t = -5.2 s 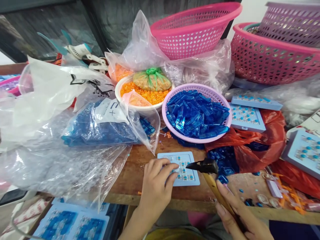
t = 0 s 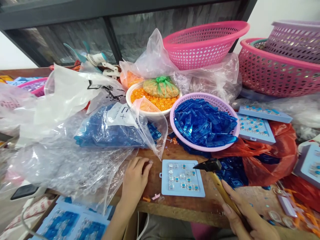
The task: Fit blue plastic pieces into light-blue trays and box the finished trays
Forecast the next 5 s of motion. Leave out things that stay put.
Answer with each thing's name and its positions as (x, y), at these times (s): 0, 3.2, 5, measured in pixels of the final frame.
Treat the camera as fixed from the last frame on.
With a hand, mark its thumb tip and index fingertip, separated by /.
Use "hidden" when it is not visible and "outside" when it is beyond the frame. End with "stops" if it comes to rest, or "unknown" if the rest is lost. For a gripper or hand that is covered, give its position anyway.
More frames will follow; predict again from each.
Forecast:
left hand: (148, 161)/(149, 161) (147, 165)/(147, 164) (126, 172)/(130, 166)

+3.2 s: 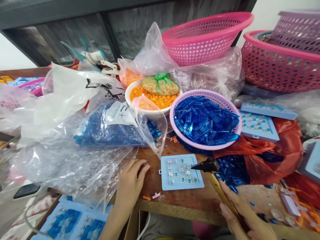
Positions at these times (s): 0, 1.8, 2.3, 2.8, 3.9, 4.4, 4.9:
hammer with wooden handle: (215, 181) hidden hidden (218, 183) hidden (233, 196) hidden
left hand: (147, 164)/(147, 162) (126, 171)/(130, 165) (140, 169)/(146, 165) (147, 167)/(148, 165) (191, 175)/(193, 174) (200, 178)/(202, 174) (220, 183)/(226, 182)

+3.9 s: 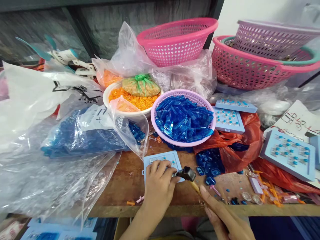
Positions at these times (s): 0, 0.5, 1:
left hand: (175, 174)/(177, 173) (183, 176)/(184, 172) (201, 177)/(206, 176)

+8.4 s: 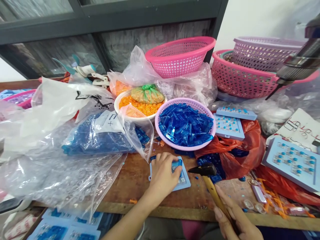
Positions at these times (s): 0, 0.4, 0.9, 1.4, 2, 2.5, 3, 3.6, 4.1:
hammer with wooden handle: (211, 187) (207, 185) (206, 182) (197, 184) (201, 182) (205, 183) (200, 181) (201, 181) (192, 182)
light-blue plastic tray: (170, 175) (169, 175) (171, 179) (171, 177) (171, 179) (172, 179) (172, 181) (172, 181) (175, 186)
long blue plastic piece: (177, 163) (181, 167) (180, 171) (175, 171) stops
short blue plastic piece: (153, 158) (153, 158) (153, 158) (153, 158) (153, 158) (153, 158) (158, 159) (168, 168) (171, 171)
left hand: (177, 167)/(179, 160) (175, 169)/(183, 165) (187, 181)/(186, 162) (184, 180)/(183, 156) (183, 179)/(181, 150) (186, 182)/(183, 156) (156, 160)/(163, 160) (165, 173)/(170, 163) (168, 178)/(174, 168)
right hand: (218, 210)/(217, 188) (214, 209)/(211, 187) (213, 205)/(209, 184) (210, 206)/(201, 187) (213, 206)/(207, 186) (214, 207)/(206, 186) (209, 203)/(203, 182) (209, 201)/(203, 180) (204, 202)/(197, 181)

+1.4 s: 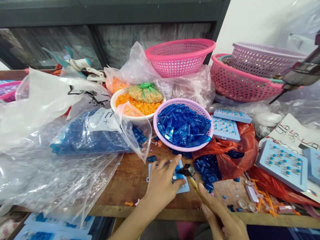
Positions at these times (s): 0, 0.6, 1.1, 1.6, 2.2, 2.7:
hammer with wooden handle: (195, 185) (198, 183) (203, 184) (198, 183) (199, 183) (190, 183)
light-blue plastic tray: (169, 178) (168, 180) (170, 181) (169, 183) (169, 183) (172, 187)
short blue plastic piece: (151, 159) (151, 159) (151, 159) (156, 160) (166, 169) (169, 172)
left hand: (181, 182)/(181, 157) (180, 180)/(179, 151) (183, 183)/(180, 157) (153, 161)/(160, 160) (162, 174)/(168, 164) (166, 180)/(172, 169)
right hand: (207, 208)/(199, 189) (210, 207)/(205, 187) (210, 208)/(204, 188) (206, 204)/(201, 184) (206, 203)/(201, 182) (201, 203)/(195, 183)

